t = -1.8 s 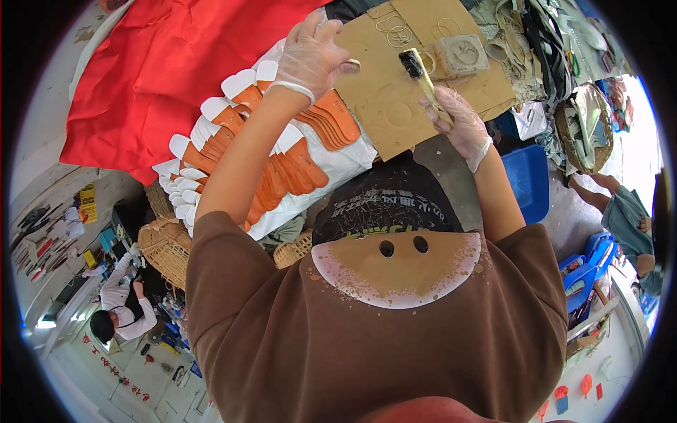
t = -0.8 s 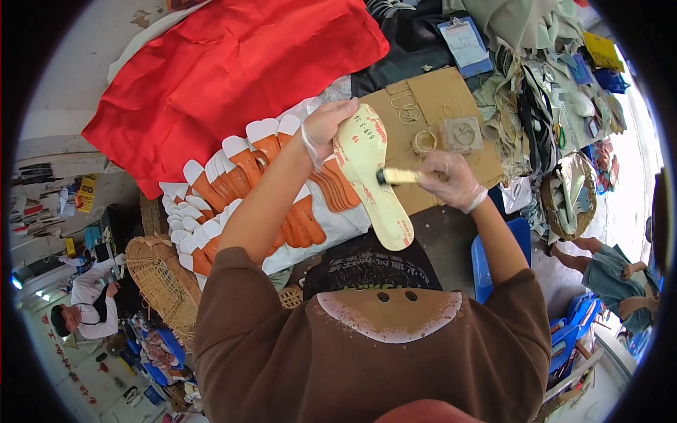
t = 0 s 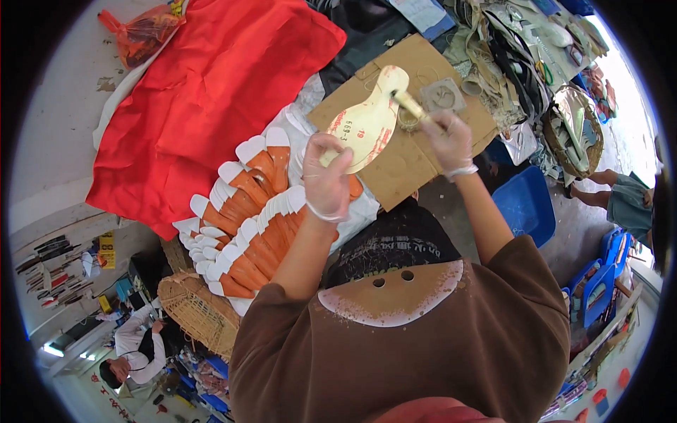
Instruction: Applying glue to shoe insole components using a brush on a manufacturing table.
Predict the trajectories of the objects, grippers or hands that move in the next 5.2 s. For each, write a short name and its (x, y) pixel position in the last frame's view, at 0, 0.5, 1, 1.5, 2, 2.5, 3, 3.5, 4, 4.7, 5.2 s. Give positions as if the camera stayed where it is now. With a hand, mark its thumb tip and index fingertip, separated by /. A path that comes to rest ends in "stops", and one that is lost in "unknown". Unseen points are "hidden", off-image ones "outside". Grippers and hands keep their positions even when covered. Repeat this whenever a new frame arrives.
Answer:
cream-handled glue brush with black bristles: (414, 108) (403, 110) (378, 89) (393, 66) (387, 134) (413, 108) (406, 105) (366, 160) (391, 180) (419, 132) (415, 137)
orange and white insole with cream back: (367, 119) (321, 139) (315, 154) (327, 178) (318, 196) (323, 200) (336, 193) (312, 169) (285, 215) (250, 191) (232, 182)
left hand: (347, 153)/(333, 139) (334, 140)/(324, 136) (356, 129)/(342, 115) (376, 159)/(377, 152) (369, 175)/(371, 169) (360, 177)/(367, 171) (357, 179)/(360, 174) (323, 160)/(324, 162) (315, 179)/(317, 173) (297, 161)/(293, 158) (249, 172)/(246, 172)
right hand: (424, 128)/(431, 127) (412, 132)/(408, 140) (363, 129)/(379, 104) (390, 98)/(398, 87) (402, 127)/(413, 119) (422, 129)/(432, 122) (419, 117)/(429, 114) (381, 167)/(393, 166) (407, 184)/(417, 183) (428, 150)/(427, 156) (426, 150)/(429, 155)

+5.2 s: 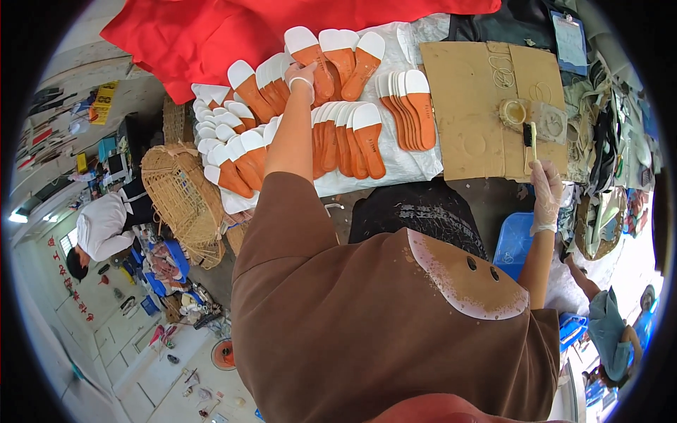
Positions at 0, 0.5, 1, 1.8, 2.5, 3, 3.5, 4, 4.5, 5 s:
cream-handled glue brush with black bristles: (532, 145) (518, 138) (529, 157) (519, 126) (531, 129) (532, 181) (564, 131) (509, 161) (548, 134) (530, 126)
orange and white insole with cream back: (311, 63) (317, 63) (325, 60) (359, 69) stops
orange and white insole with cream back: (421, 108) (421, 108) (421, 108) (466, 120) (580, 186) (569, 170) (621, 194) (621, 191) (610, 179) (585, 207)
left hand: (317, 63)/(312, 62) (324, 70)/(313, 72) (357, 60)/(342, 55) (419, 98)/(413, 83) (495, 80)/(493, 75) (467, 49)/(471, 44) (501, 134)/(492, 84) (506, 148)/(498, 139) (506, 106)/(515, 91) (512, 89)/(511, 89)
right hand: (536, 163)/(534, 168) (520, 159)/(519, 162) (530, 166)/(530, 173) (516, 137)/(510, 142) (540, 144)/(543, 139) (544, 189)/(545, 187) (561, 149)/(562, 151) (523, 175)/(523, 173) (557, 154)/(546, 146) (535, 145)/(531, 148)

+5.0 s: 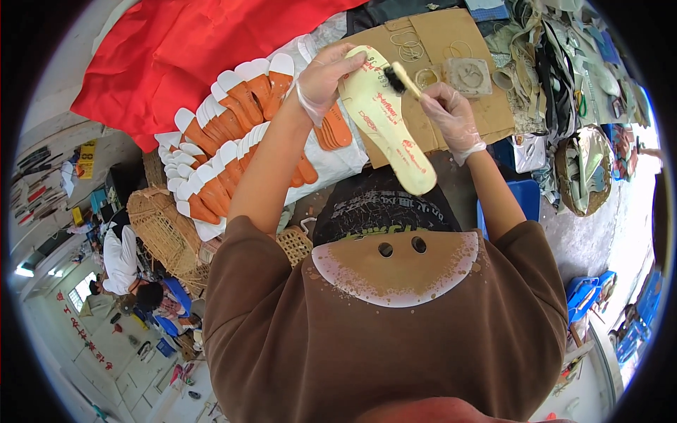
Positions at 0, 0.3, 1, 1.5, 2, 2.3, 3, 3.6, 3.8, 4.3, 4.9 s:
cream-handled glue brush with black bristles: (407, 81) (402, 77) (449, 94) (401, 120) (387, 62) (362, 55) (403, 34) (388, 53) (374, 93) (407, 41) (354, 97)
orange and white insole with cream back: (383, 118) (363, 130) (348, 86) (373, 81) (360, 84) (357, 82) (356, 103) (335, 110) (334, 115) (340, 90) (305, 89)
left hand: (361, 55)/(369, 55) (351, 59)/(364, 60) (288, 66)/(298, 51) (358, 108)/(344, 104) (343, 89)/(338, 82) (346, 75)/(353, 71) (354, 102)/(355, 102) (336, 108)/(341, 104) (335, 110)/(342, 108) (327, 106)/(326, 103) (294, 98)/(295, 94)
right hand: (420, 98)/(420, 102) (419, 88)/(424, 85) (462, 107)/(467, 109) (413, 135)/(419, 134) (380, 115)/(399, 81) (370, 83)/(382, 66) (397, 55)/(410, 55) (386, 80)/(398, 73) (390, 100)/(401, 92) (413, 64)/(422, 66) (369, 110)/(381, 113)

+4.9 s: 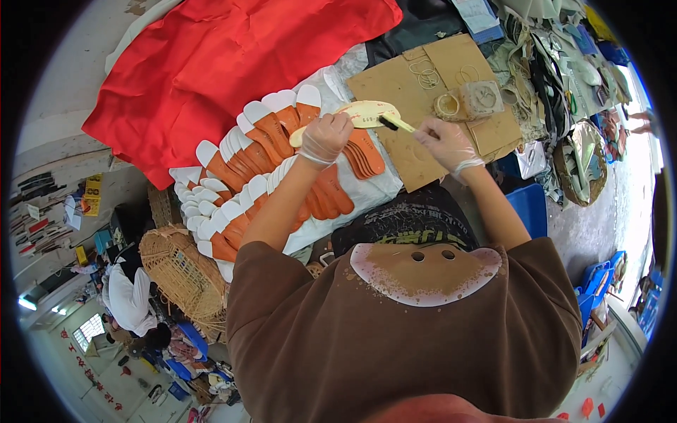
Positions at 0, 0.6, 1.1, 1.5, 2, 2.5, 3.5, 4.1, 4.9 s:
cream-handled glue brush with black bristles: (401, 124) (423, 99) (428, 157) (423, 97) (449, 74) (445, 113) (457, 117) (448, 114) (436, 120)
orange and white insole with cream back: (352, 116) (384, 156) (357, 110) (443, 110) (410, 106) (264, 115) (308, 91) (316, 100) (316, 100)
orange and white insole with cream back: (367, 150) (367, 150) (367, 150) (367, 150) (367, 150) (367, 150) (367, 150) (374, 130) (419, 100)
left hand: (342, 125)/(343, 122) (350, 133)/(358, 123) (329, 125)/(338, 111) (348, 130)/(359, 118) (352, 126)/(350, 121) (274, 122)/(273, 125) (308, 109)/(289, 103) (348, 131)/(338, 115) (376, 105)/(367, 101)
right hand: (418, 135)/(425, 137) (441, 116)/(444, 119) (450, 163)/(451, 157) (447, 111)/(451, 114) (460, 88)/(461, 91) (459, 124)/(461, 129) (465, 129)/(471, 132) (450, 124)/(453, 133) (451, 124)/(442, 134)

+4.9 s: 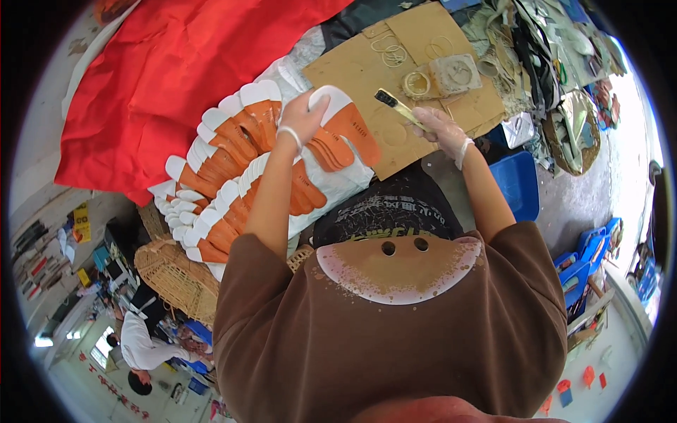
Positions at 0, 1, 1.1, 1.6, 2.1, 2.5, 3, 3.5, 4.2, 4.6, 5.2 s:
cream-handled glue brush with black bristles: (400, 108) (434, 97) (437, 81) (381, 121) (412, 94) (403, 99) (395, 83) (385, 80) (439, 87) (406, 93) (396, 69)
orange and white insole with cream back: (348, 123) (323, 117) (336, 118) (338, 114) (337, 109) (353, 123) (342, 153) (331, 173) (313, 113) (364, 105) (350, 110)
left hand: (330, 101)/(322, 95) (273, 94)/(279, 77) (302, 107)/(288, 79) (346, 128)/(319, 122) (351, 112)/(341, 91) (339, 93)/(338, 83) (309, 59)/(329, 57) (326, 70)/(349, 74) (272, 79)/(288, 65) (346, 114)/(325, 86) (342, 99)/(345, 87)
right hand: (417, 111)/(408, 122) (445, 113)/(448, 113) (443, 102)/(447, 104) (396, 136)/(402, 135) (429, 108)/(421, 108) (419, 116)/(413, 121) (411, 106)/(414, 107) (403, 94)/(405, 89) (452, 105)/(456, 108) (415, 112)/(421, 111) (386, 119)/(401, 92)

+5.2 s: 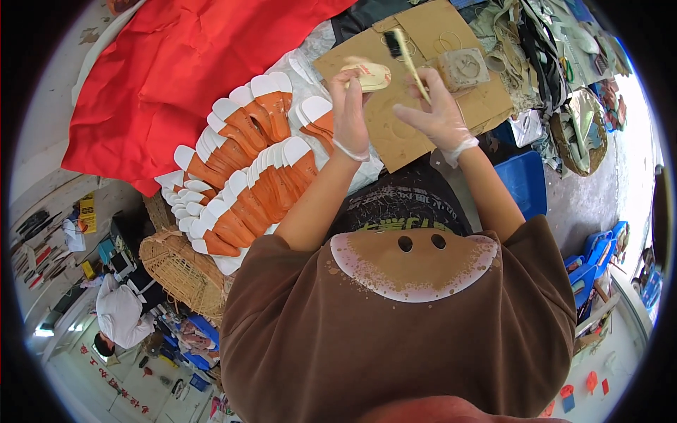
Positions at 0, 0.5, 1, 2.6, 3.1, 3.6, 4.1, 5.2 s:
cream-handled glue brush with black bristles: (406, 56) (423, 23) (434, 36) (450, 63) (423, 81) (441, 78) (375, 97) (393, 128)
orange and white insole with cream back: (365, 75) (402, 92) (402, 117) (381, 132) (375, 132) (369, 133) (355, 98) (346, 151)
left hand: (354, 83)/(357, 72) (376, 103)/(359, 82) (401, 123)/(403, 115) (384, 132)/(387, 129) (377, 131)/(380, 129) (370, 132)/(375, 129) (334, 112)/(332, 112) (327, 143)/(328, 135)
right hand: (397, 104)/(411, 79) (408, 63)/(421, 49) (420, 67)/(430, 58) (460, 78)/(468, 78) (437, 97)/(446, 89) (448, 92)/(457, 90) (395, 111)/(405, 114) (416, 136)/(423, 130)

